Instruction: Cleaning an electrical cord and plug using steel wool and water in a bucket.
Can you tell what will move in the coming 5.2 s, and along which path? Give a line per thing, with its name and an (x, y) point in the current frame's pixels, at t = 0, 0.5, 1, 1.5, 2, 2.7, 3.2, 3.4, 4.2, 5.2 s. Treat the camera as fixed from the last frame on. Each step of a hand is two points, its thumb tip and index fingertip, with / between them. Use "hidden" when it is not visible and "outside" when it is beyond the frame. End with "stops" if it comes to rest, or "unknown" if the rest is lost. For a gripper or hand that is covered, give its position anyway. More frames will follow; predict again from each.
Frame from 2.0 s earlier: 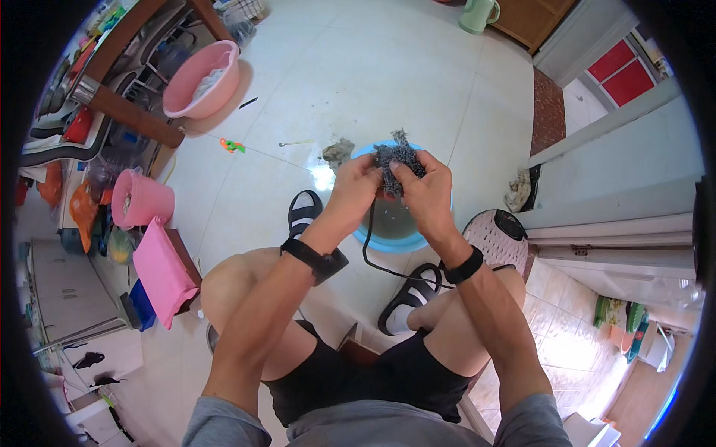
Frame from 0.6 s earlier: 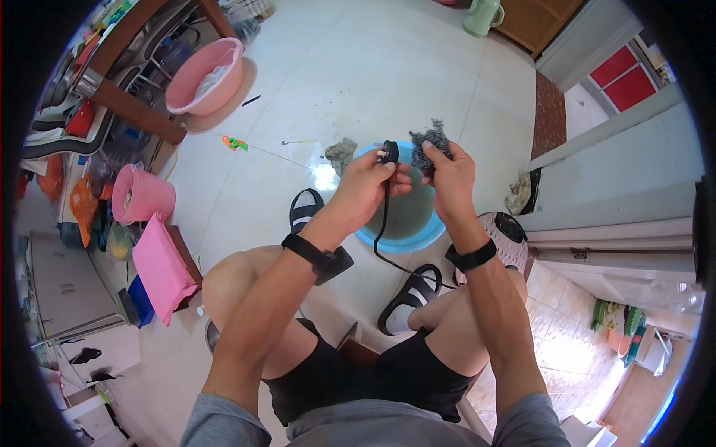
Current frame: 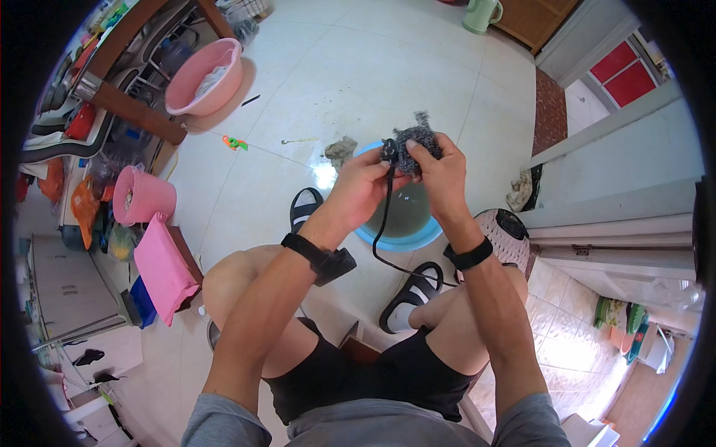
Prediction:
steel wool scrubber: (416, 145) (406, 154) (418, 150) (436, 141) (406, 159) (406, 152) (440, 137) (440, 139) (402, 166) (418, 141)
black power cord with plug: (384, 221) (370, 227) (365, 233) (373, 257) (372, 265) (372, 264) (387, 250) (381, 250) (407, 224) (422, 209)
left hand: (389, 162)/(397, 151) (391, 166)/(397, 151) (397, 169)/(400, 154) (396, 176)/(390, 168) (388, 181)/(389, 166) (387, 177)/(387, 166) (398, 171)/(391, 161) (395, 169)/(384, 156) (363, 139)/(352, 127) (364, 135)/(367, 144)
right hand: (413, 142)/(412, 147) (407, 161)/(405, 162) (417, 147)/(416, 149) (436, 136)/(436, 137) (405, 161)/(416, 165) (406, 159)/(412, 162) (439, 134)/(440, 141) (444, 135)/(443, 140) (406, 155)/(393, 163) (414, 137)/(417, 134)

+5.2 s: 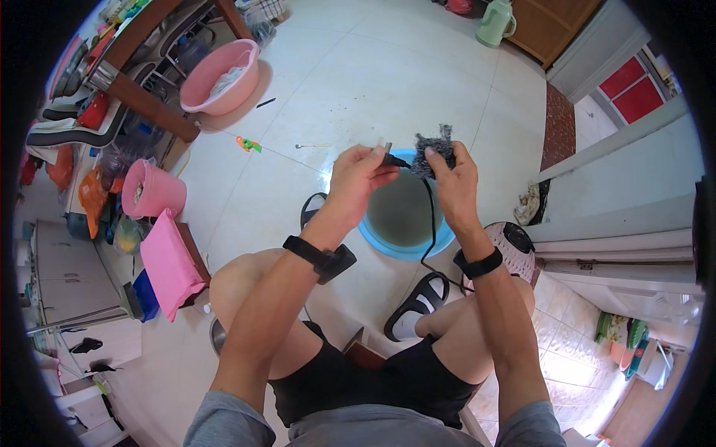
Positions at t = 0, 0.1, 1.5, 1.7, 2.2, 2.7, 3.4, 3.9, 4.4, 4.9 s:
steel wool scrubber: (432, 152) (415, 156) (427, 155) (436, 156) (412, 167) (415, 169) (408, 187) (414, 170) (410, 182) (412, 202)
black power cord with plug: (433, 218) (429, 241) (419, 221) (427, 218) (416, 228) (427, 233) (420, 235) (418, 232) (417, 233) (421, 240)
left hand: (380, 144)/(382, 153) (381, 147)/(384, 158) (385, 159)/(387, 165) (372, 147)/(381, 154) (378, 147)/(384, 153) (398, 155)/(396, 157) (365, 129)/(356, 136) (376, 138)/(365, 146) (382, 144)/(372, 149) (390, 150)/(387, 155)
right hand: (429, 148)/(431, 146) (411, 158)/(418, 152) (423, 158)/(427, 153) (432, 153)/(431, 150) (404, 169)/(404, 167) (402, 174)/(396, 176) (394, 196)/(395, 199) (404, 170)/(414, 150) (401, 172)/(406, 160) (396, 182)/(393, 161)

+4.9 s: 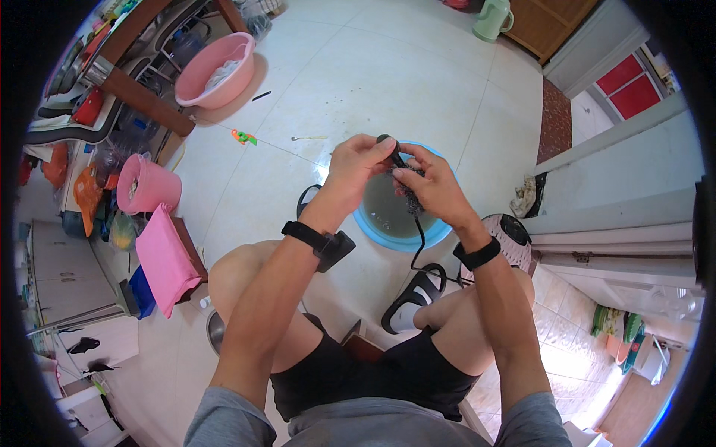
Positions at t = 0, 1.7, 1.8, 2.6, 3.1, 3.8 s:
steel wool scrubber: (412, 192) (409, 164) (409, 163) (399, 175) (401, 168) (438, 209)
black power cord with plug: (421, 230) (408, 211) (409, 214) (423, 236) (431, 235) (386, 173)
left hand: (390, 140)/(386, 145) (364, 135)/(356, 147) (363, 136)/(356, 147) (374, 143)/(370, 155) (394, 144)/(387, 144) (311, 121)/(305, 120)
right hand: (395, 172)/(393, 152) (404, 159)/(410, 148) (406, 156)/(412, 146) (385, 187)/(392, 169) (395, 176)/(405, 174) (429, 213)/(439, 209)

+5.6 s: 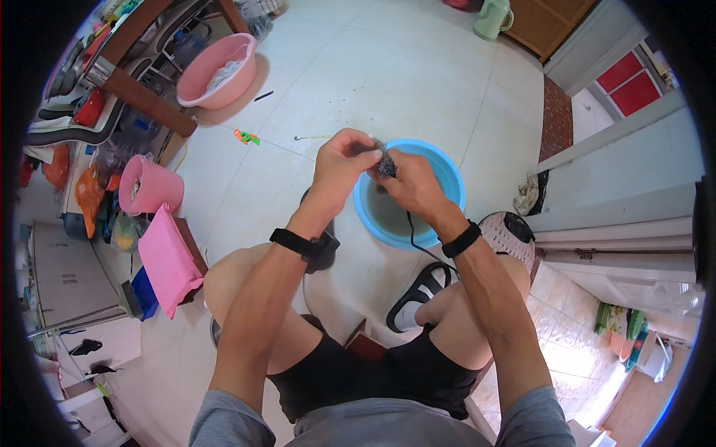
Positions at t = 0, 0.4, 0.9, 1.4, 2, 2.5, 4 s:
steel wool scrubber: (385, 165) (425, 210) (465, 243) (476, 239) (519, 201) (495, 231) (487, 204)
black power cord with plug: (411, 226) (378, 175) (391, 199) (419, 190) (462, 173) (445, 215) (474, 184)
left hand: (377, 155)/(371, 144) (321, 130)/(312, 125) (302, 152)/(293, 142) (323, 178)/(319, 166) (366, 182)/(370, 186) (380, 205)/(378, 203) (467, 183)/(473, 177)
right hand: (374, 175)/(383, 168) (416, 212)/(427, 214) (457, 247)/(465, 246) (464, 244)/(466, 237) (508, 209)/(504, 189) (491, 239)/(486, 230) (475, 205)/(477, 191)

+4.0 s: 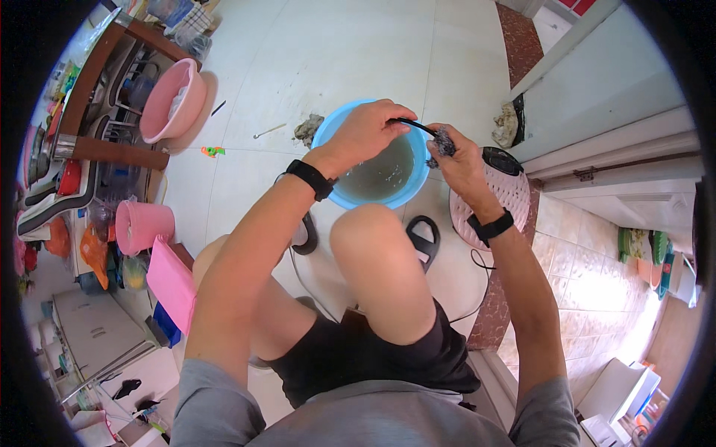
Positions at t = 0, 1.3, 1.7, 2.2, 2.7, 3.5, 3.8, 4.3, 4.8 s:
steel wool scrubber: (444, 143) (486, 243) (397, 138) (490, 255) (498, 260) (505, 268) (496, 252) (504, 265) (461, 266)
black power cord with plug: (420, 125) (442, 171) (464, 189) (442, 186) (450, 190) (444, 217) (421, 244) (444, 238) (434, 223)
left hand: (407, 127)/(414, 119) (383, 118)/(380, 115) (387, 111)/(388, 106) (377, 114)/(376, 108) (394, 121)/(393, 114) (417, 161)/(424, 152) (424, 188)/(435, 179) (436, 176)/(443, 166) (421, 169)/(427, 160)
right hand: (430, 148)/(429, 133) (488, 247)/(490, 229) (409, 153)/(409, 131) (495, 259)/(496, 248) (500, 262)/(501, 253) (514, 263)/(506, 263) (498, 246)/(494, 245) (497, 260)/(498, 256) (467, 255)/(458, 254)

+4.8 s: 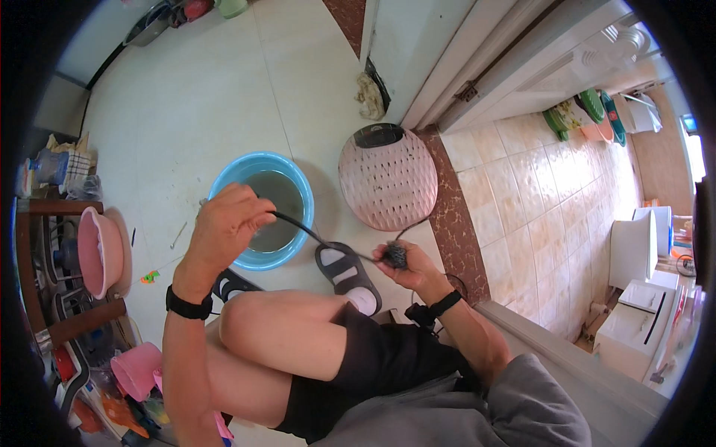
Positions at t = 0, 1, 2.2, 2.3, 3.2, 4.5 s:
steel wool scrubber: (394, 256) (310, 209) (299, 182) (323, 183) (451, 207) (354, 208)
black power cord with plug: (330, 245) (281, 199) (383, 208) (348, 259) (372, 180) (298, 191)
left hand: (269, 219)/(268, 209) (230, 202)/(228, 195) (277, 185)/(277, 181) (277, 181)/(274, 181) (281, 178)/(276, 175) (263, 198)/(262, 191)
right hand: (393, 242)/(383, 247) (312, 213)/(310, 200) (304, 187)/(280, 153) (325, 183)/(306, 162) (448, 195)/(450, 184) (353, 185)/(351, 190)

